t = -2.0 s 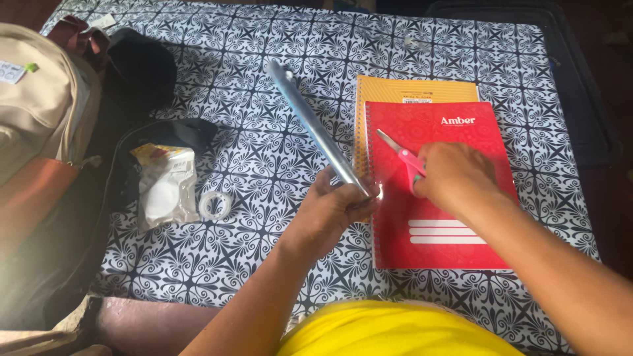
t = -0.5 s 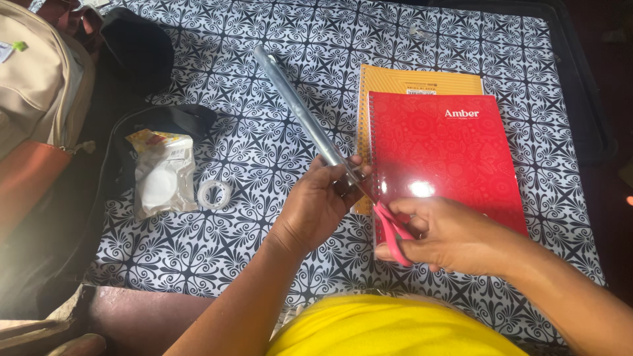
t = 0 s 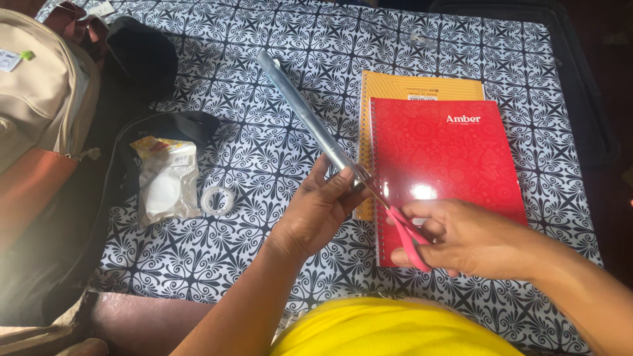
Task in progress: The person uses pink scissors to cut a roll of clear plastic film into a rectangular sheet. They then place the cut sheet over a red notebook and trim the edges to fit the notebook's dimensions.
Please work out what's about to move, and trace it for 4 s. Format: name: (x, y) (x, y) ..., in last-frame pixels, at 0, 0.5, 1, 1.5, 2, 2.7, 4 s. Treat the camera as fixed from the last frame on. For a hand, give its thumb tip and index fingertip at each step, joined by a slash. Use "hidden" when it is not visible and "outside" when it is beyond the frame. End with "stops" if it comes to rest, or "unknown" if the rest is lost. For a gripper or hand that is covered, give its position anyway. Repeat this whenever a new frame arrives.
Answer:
roll of clear plastic film: (309, 120) (312, 117) (314, 109) (313, 101) (349, 110) (346, 92) (327, 122)
pink scissors: (395, 216) (385, 201) (386, 200) (384, 201) (426, 167) (407, 205) (429, 156)
left hand: (347, 171)/(350, 152) (354, 179)/(348, 148) (355, 178)/(348, 145) (361, 179)/(350, 144) (367, 183)/(373, 161) (369, 177)/(371, 151) (344, 179)/(356, 165)
right hand: (393, 258)/(390, 233) (375, 243)/(393, 231) (377, 241)/(388, 234) (385, 248)/(392, 231) (419, 218)/(420, 181) (412, 252)/(422, 243) (428, 189)/(428, 171)

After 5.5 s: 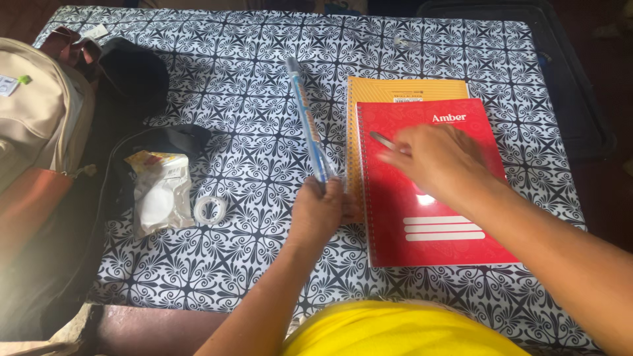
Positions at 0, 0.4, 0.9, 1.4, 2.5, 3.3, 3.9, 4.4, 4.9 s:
roll of clear plastic film: (310, 130) (321, 130) (323, 144) (321, 142) (331, 152) (334, 134) (330, 127) (335, 136) (334, 128)
pink scissors: (401, 151) (416, 158) (416, 158) (416, 158) (392, 141) (365, 176) (368, 178) (376, 179) (376, 188)
left hand: (336, 176)/(339, 189) (346, 191)/(337, 194) (335, 152)/(337, 154) (339, 150)/(329, 148) (331, 162)/(339, 151) (328, 148)/(352, 137) (321, 143)/(342, 132) (326, 138)/(360, 148) (331, 146)/(341, 126)
right hand: (384, 159)/(401, 165) (340, 156)/(343, 159) (353, 158)/(352, 159) (381, 155)/(380, 152) (395, 170)/(388, 155) (401, 152)/(339, 190) (401, 160)/(349, 202) (413, 165)/(358, 215) (355, 240)/(388, 222)

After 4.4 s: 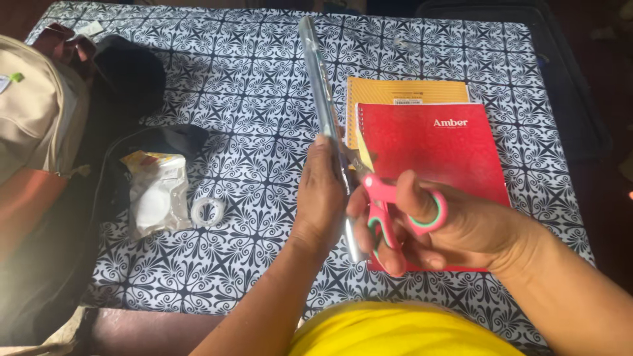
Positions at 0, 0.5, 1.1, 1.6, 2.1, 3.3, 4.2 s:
roll of clear plastic film: (331, 138) (330, 130) (322, 127) (323, 124) (321, 121) (327, 152) (359, 140)
pink scissors: (374, 186) (373, 193) (367, 190) (369, 184) (368, 187) (437, 148) (413, 184)
left hand: (321, 140)/(357, 150) (326, 149)/(337, 128) (325, 146)/(334, 129) (321, 138)/(335, 120) (324, 140)/(332, 119) (317, 144)/(345, 146) (374, 159)/(372, 155)
right hand: (412, 172)/(354, 221) (351, 247)/(385, 227) (353, 236)/(382, 217) (351, 248)/(399, 231) (368, 230)/(380, 227) (433, 190)/(443, 144) (376, 94)/(366, 99)

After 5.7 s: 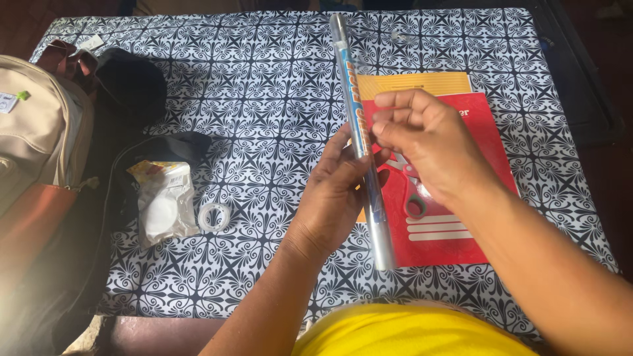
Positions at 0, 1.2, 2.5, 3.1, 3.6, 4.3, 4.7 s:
roll of clear plastic film: (361, 141) (368, 142) (370, 138) (363, 132) (360, 128) (352, 132) (354, 128)
left hand: (364, 159)/(359, 125) (388, 160)/(351, 120) (397, 175)/(358, 128) (384, 163)/(351, 119) (388, 164)/(350, 123) (362, 148)/(354, 124) (370, 155)/(356, 124)
right hand: (378, 127)/(375, 102) (385, 126)/(377, 125) (381, 132)/(383, 136) (372, 122)/(372, 128) (371, 130)/(373, 135) (383, 115)/(381, 115) (365, 134)/(362, 124)

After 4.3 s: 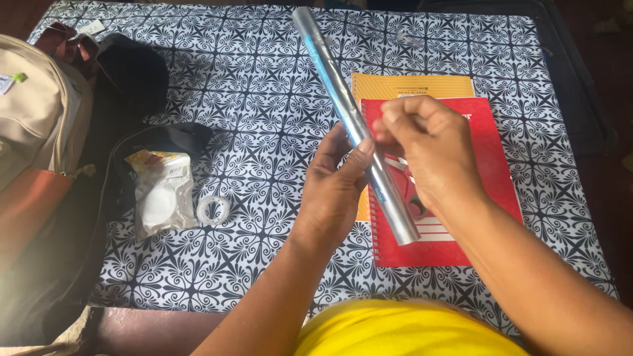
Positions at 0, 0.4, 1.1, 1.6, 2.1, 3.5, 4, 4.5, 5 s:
roll of clear plastic film: (356, 129) (358, 124) (362, 127) (368, 133) (368, 131) (359, 131) (360, 120) (366, 123) (371, 140)
left hand: (366, 145)/(359, 121) (374, 152)/(360, 121) (381, 152)/(371, 124) (387, 158)/(369, 130) (392, 156)/(368, 130) (367, 147)/(357, 126) (376, 144)/(348, 126) (386, 147)/(355, 128) (388, 155)/(361, 138)
right hand: (389, 112)/(386, 112) (370, 131)/(367, 120) (382, 129)/(373, 127) (387, 130)/(386, 135) (382, 127)/(384, 134) (400, 115)/(394, 117) (376, 121)/(376, 122) (375, 137)/(378, 118) (390, 125)/(392, 120)

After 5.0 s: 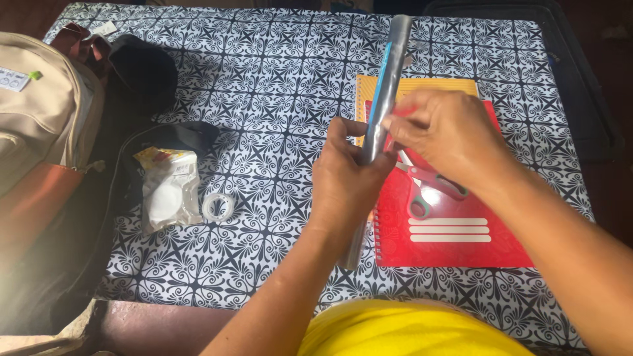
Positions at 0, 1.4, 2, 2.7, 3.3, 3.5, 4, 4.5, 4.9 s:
roll of clear plastic film: (374, 141) (379, 169) (375, 169) (374, 174) (369, 183) (371, 182) (368, 181) (371, 176) (360, 168)
left hand: (390, 156)/(364, 139) (391, 186)/(373, 160) (388, 186)/(371, 164) (385, 188)/(367, 168) (382, 197)/(365, 172) (383, 196)/(367, 174) (376, 191)/(358, 171) (379, 186)/(361, 164) (374, 176)/(352, 160)
right hand: (393, 127)/(396, 122) (393, 167)/(381, 148) (385, 146)/(371, 146) (374, 159)/(369, 153) (382, 168)/(373, 163) (381, 154)/(367, 158) (378, 151)/(362, 154) (374, 151)/(379, 150) (369, 158)/(371, 138)

